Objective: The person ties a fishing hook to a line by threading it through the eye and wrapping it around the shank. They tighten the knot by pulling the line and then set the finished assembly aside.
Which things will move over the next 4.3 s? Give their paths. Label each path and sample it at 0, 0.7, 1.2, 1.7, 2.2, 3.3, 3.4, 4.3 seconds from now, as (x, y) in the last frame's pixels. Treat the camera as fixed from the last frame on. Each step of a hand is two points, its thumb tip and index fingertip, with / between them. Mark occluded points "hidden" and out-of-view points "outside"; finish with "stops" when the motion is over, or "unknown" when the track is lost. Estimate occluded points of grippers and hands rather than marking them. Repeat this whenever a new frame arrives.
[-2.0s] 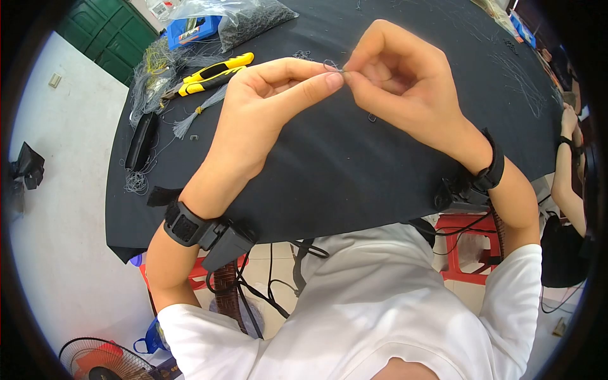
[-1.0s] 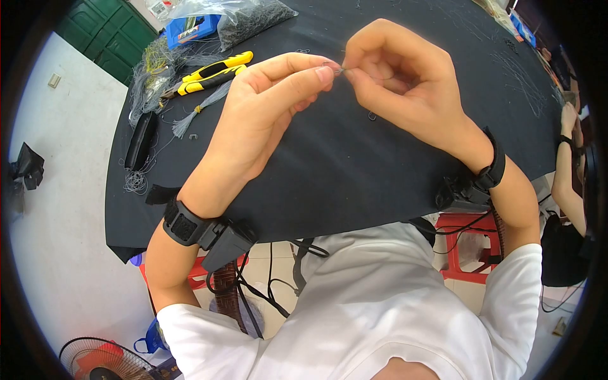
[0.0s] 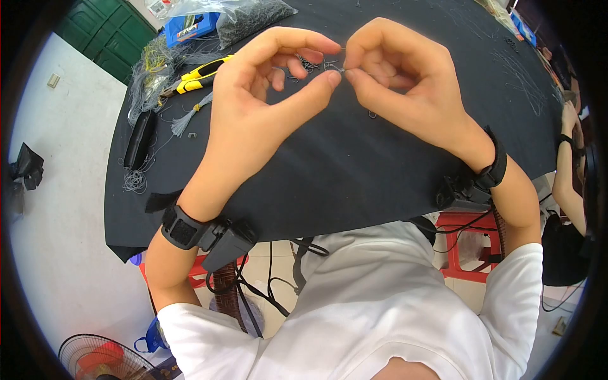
left hand: (332, 79)/(332, 54) (319, 86)/(326, 67) (317, 87)/(324, 71) (320, 85)/(324, 70) (320, 86)/(322, 67) (311, 79)/(318, 52) (314, 82)/(324, 56) (318, 89)/(322, 70)

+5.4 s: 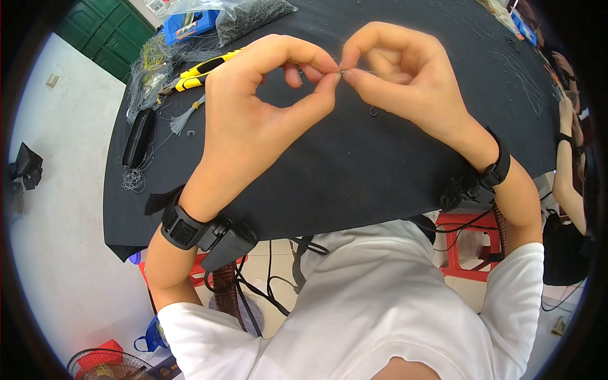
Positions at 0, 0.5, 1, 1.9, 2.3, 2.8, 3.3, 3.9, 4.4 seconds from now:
grey fishing line with tied hook: (340, 71) (344, 72) (341, 72) (362, 66) (347, 50) (364, 22) (380, 26) (387, 29) (390, 29)
left hand: (325, 82)/(325, 69) (326, 83)/(326, 70) (325, 84)/(322, 71) (343, 77)/(337, 67) (328, 71)/(324, 66) (321, 60)/(318, 57) (328, 67)/(325, 63) (340, 81)/(337, 75) (341, 80)/(338, 75)
right hand: (354, 80)/(349, 74) (361, 79)/(351, 70) (353, 84)/(352, 75) (367, 55)/(424, 67) (364, 35)/(382, 51) outside/(408, 5) (427, 3)/(429, 8) outside outside/(442, 1)

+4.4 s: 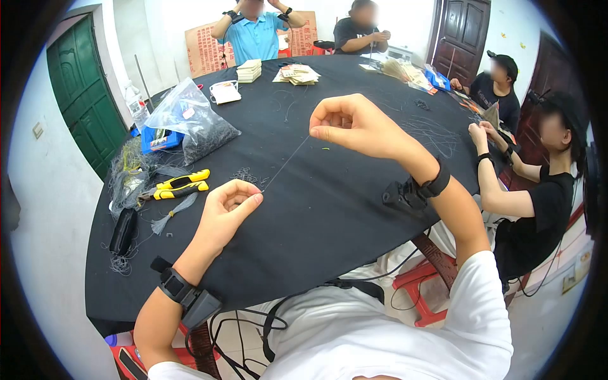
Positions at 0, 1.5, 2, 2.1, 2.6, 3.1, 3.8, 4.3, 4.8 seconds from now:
grey fishing line with tied hook: (286, 162) (383, 107) (402, 85) (400, 81) hidden hidden hidden hidden hidden
left hand: (260, 199)/(258, 195) (265, 208)/(264, 205) (266, 207)/(266, 206) (266, 207)/(266, 206) (267, 210)/(266, 209) (267, 212)/(266, 211) (267, 213)/(266, 212) (269, 214)/(269, 213) (271, 216)/(270, 215)
right hand: (314, 132)/(318, 132) (386, 104)/(388, 104) (405, 80)/(407, 80) (404, 76)/(404, 75) (395, 75)/(391, 74) (360, 71)/(355, 70) (349, 66)/(346, 65) (384, 100)/(384, 101) (443, 133)/(440, 132)

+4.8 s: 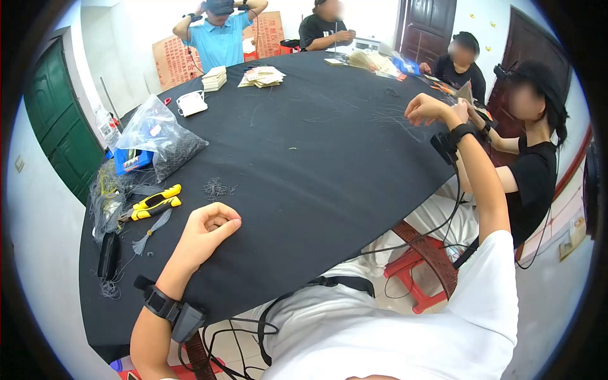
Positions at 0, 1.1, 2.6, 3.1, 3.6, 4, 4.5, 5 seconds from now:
left hand: (239, 223)/(239, 221) (238, 222)/(237, 220) (214, 195)/(228, 195) (210, 197)/(218, 196) stops
right hand: (411, 117)/(409, 117) (371, 133)/(371, 130) (226, 185)/(220, 185) (224, 195)/(222, 198) (228, 197)/(225, 196) (229, 194)/(226, 195) stops

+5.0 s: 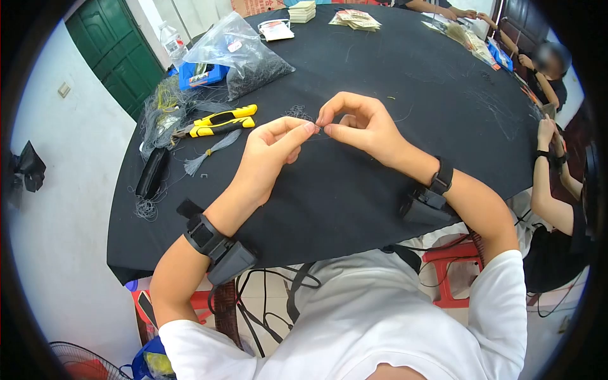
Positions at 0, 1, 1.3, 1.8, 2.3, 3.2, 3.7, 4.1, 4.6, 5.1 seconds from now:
right hand: (331, 128)/(326, 124) (325, 130)/(321, 139) (325, 129)/(321, 135) (326, 130)/(324, 128) stops

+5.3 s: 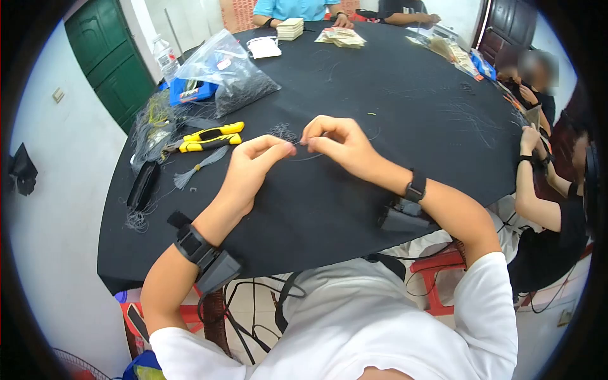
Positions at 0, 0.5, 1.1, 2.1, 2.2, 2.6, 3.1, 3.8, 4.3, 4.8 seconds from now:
grey fishing line: (302, 157) (299, 181) (303, 177) (309, 175) (308, 177) (308, 177) (309, 178) (308, 183) stops
small dark fishing hook: hidden hidden hidden hidden hidden (311, 140) (313, 134) (303, 136) (299, 142) (296, 146)
left hand: (287, 145)/(293, 151) (287, 146)/(292, 152) (296, 158)/(299, 154) (296, 153)/(299, 154) (296, 153)/(298, 154) (296, 152)/(298, 154) (296, 153)/(297, 155) (289, 145)/(293, 147) stops
right hand: (311, 143)/(309, 147) (311, 143)/(306, 148) (312, 143)/(308, 152) (322, 138)/(318, 130) (320, 140)/(314, 130) (318, 143)/(315, 137) (319, 134)/(320, 129) (310, 136)/(313, 125) (310, 141)/(309, 123) (307, 147)/(307, 134)

